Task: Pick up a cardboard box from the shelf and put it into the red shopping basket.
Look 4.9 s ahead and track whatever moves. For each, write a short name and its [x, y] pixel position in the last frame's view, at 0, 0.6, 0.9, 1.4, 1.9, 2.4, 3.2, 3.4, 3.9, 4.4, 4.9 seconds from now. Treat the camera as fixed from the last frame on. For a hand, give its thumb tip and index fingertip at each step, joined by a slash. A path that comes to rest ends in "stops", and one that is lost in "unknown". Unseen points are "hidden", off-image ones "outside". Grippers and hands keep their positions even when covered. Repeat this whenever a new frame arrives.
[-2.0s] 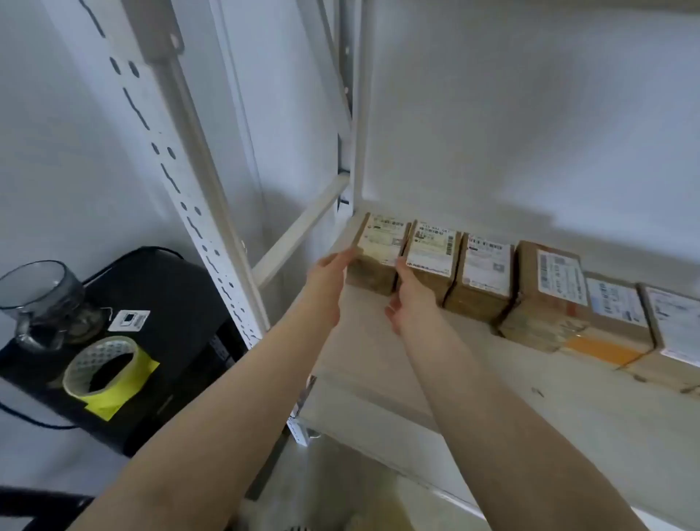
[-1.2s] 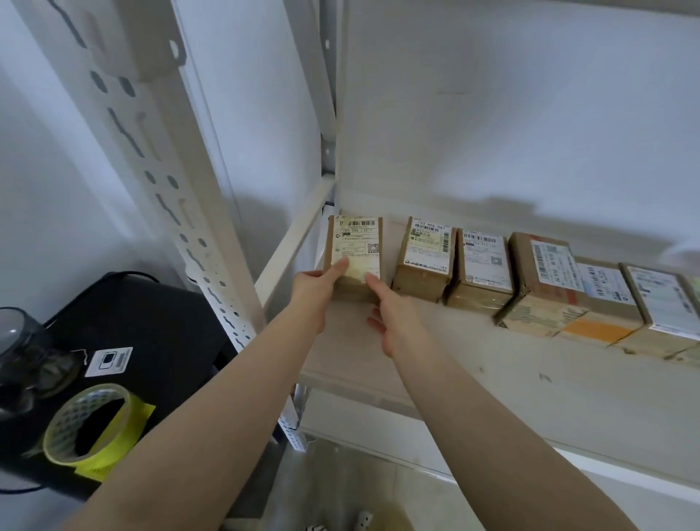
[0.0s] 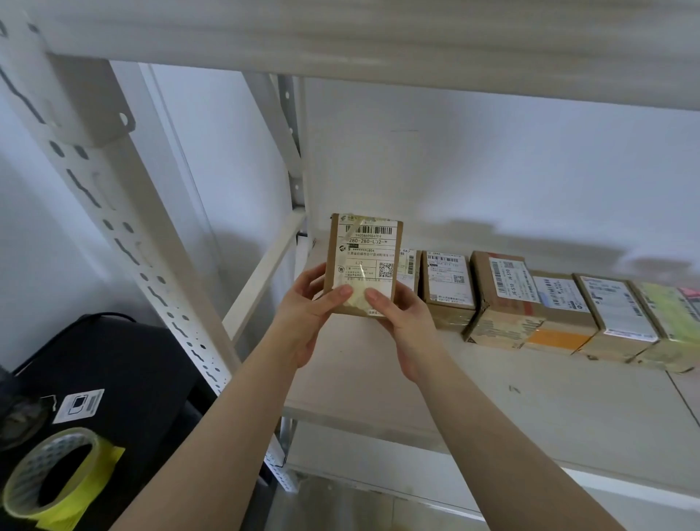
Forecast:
small cardboard box with yellowed label: [363, 264] [333, 265] [324, 265] [334, 268] [333, 271] stops
small cardboard box with white and yellow label: [408, 269] [408, 269] [408, 269] [408, 269] [408, 269] [408, 269] [394, 274] [393, 273] [392, 281] [394, 255] [397, 257]
left hand: [352, 292]/[337, 270] [322, 276]/[315, 280] [320, 274]/[312, 281] [330, 270]/[323, 285] [332, 275]/[325, 287] [332, 278]/[300, 313] [395, 271]/[372, 305] [390, 282]/[368, 300] [386, 307]/[382, 308] [386, 289]/[371, 282] [386, 290]/[369, 281]
right hand: [360, 294]/[368, 280] [333, 277]/[342, 291] [326, 265]/[339, 291] [330, 272]/[339, 296] [332, 275]/[345, 300] [370, 282]/[371, 309] [397, 284]/[393, 304] [394, 288]/[389, 308] [393, 308]/[403, 305] [400, 293]/[411, 275] [398, 294]/[411, 280]

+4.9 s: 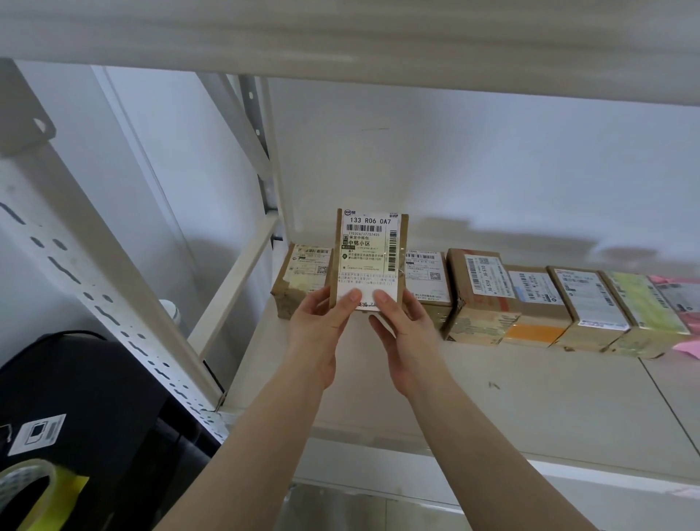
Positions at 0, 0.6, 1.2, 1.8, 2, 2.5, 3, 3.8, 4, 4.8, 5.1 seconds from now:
small cardboard box with white and yellow label: [370, 259] [365, 263] [361, 280] [352, 283] stops
small cardboard box with white QR label: [428, 284] [428, 284] [428, 284] [428, 284] [428, 284] [428, 284] [428, 284] [421, 280] [421, 279] [417, 282] [415, 268]
left hand: [358, 294]/[343, 285] [356, 294]/[342, 288] [354, 293]/[339, 303] [302, 273]/[283, 312] [308, 282]/[269, 308] [309, 283]/[285, 298] [317, 285]/[286, 315] [428, 271]/[418, 307] [429, 280]/[424, 306] [416, 320]/[410, 314] [413, 305]/[399, 294]
right hand: [371, 298]/[386, 281] [369, 296]/[380, 288] [362, 298]/[363, 302] [364, 280]/[362, 302] [365, 278]/[362, 306] [361, 272]/[361, 300] [363, 273]/[374, 308] [426, 283]/[414, 304] [427, 284]/[414, 308] [420, 307]/[413, 314] [424, 299]/[419, 300]

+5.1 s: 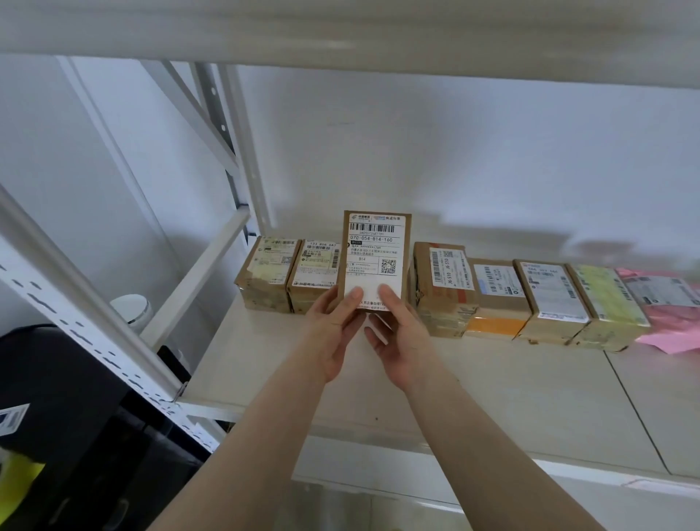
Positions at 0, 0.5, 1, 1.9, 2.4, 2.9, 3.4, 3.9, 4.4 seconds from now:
small cardboard box with white QR label: [374, 261] [375, 254] [376, 257] [508, 466] outside hidden hidden outside outside
left hand: [363, 296]/[356, 286] [365, 290]/[360, 277] [367, 291]/[361, 279] [466, 455]/[459, 424] outside outside outside outside outside
right hand: [376, 291]/[377, 292] [379, 286]/[376, 283] [377, 286]/[386, 273] [498, 484]/[497, 434] outside outside outside outside outside

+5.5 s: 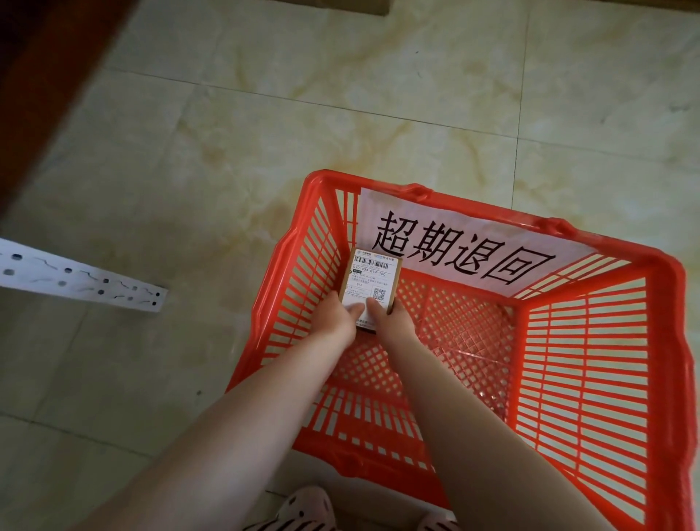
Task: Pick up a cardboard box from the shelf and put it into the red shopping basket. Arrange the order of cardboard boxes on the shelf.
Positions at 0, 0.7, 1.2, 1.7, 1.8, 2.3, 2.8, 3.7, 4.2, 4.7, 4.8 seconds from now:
small cardboard box with white QR label: [370, 287] [336, 266] [336, 266] hidden hidden hidden hidden hidden hidden hidden hidden
left hand: [359, 302]/[345, 301] [353, 310]/[338, 334] unknown
right hand: [369, 300]/[378, 298] [379, 318]/[391, 334] unknown

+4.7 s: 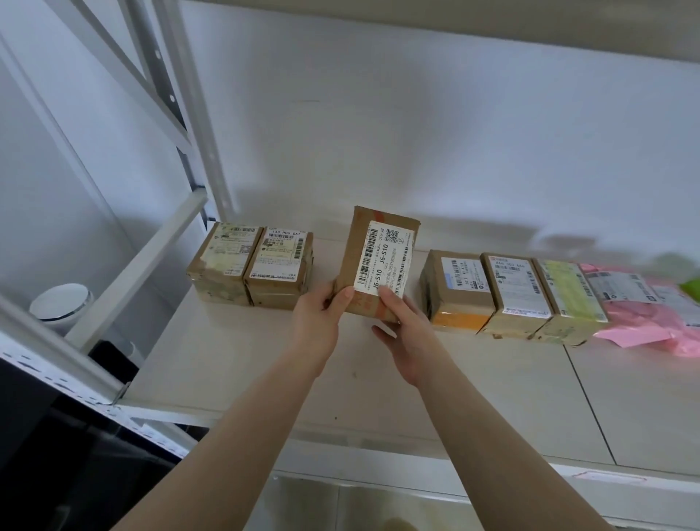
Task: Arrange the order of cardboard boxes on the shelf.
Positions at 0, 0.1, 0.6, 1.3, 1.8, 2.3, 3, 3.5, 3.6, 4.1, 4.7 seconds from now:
larger cardboard box with red tape: [376, 263] [380, 261] [383, 254] [388, 264] [387, 266] [372, 260] [343, 269] [335, 268] stops
left hand: [349, 287]/[356, 276] [350, 280]/[350, 265] [351, 262]/[332, 233] [340, 258]/[342, 235] [340, 264]/[340, 242] [346, 275]/[328, 278] [331, 278]/[331, 288] [324, 271]/[317, 294] [325, 272]/[317, 295] [330, 271]/[321, 297] [421, 279]/[401, 315]
right hand: [376, 289]/[380, 285] [376, 289]/[374, 283] [382, 267]/[379, 266] [440, 280]/[416, 268] [437, 268]/[414, 263] [407, 262]/[420, 264] [346, 277]/[355, 278] [340, 269]/[338, 272] [338, 269]/[338, 273] [337, 264]/[348, 280] [440, 294]/[434, 317]

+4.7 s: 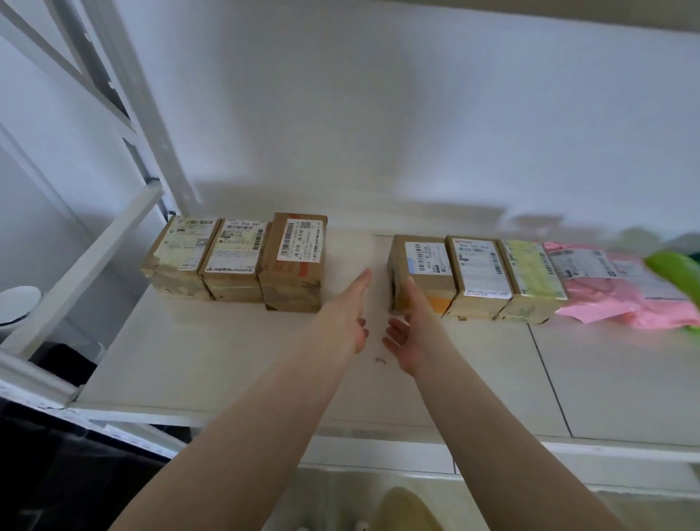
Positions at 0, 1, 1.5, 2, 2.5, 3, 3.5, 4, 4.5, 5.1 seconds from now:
cardboard box with orange tape: [422, 273] [416, 270] [414, 266] [418, 272] [407, 264] [408, 244] [406, 243] [410, 244] [408, 245] [382, 265]
left hand: [378, 265]/[364, 302] [403, 277]/[395, 273] [388, 276]/[388, 267] [388, 278]/[388, 262] [368, 239]/[359, 230] [361, 206]/[365, 209] [364, 209]/[355, 193] [366, 211]/[357, 197] [372, 252]/[366, 256] [368, 271]/[351, 281]
right hand: [399, 279]/[397, 302] [419, 283]/[416, 300] [419, 291]/[407, 289] [425, 267]/[408, 263] [416, 268]/[407, 263] [435, 270]/[432, 261] [434, 270]/[429, 266] [435, 270]/[433, 266] [430, 247]/[427, 247] [379, 263]/[376, 269]

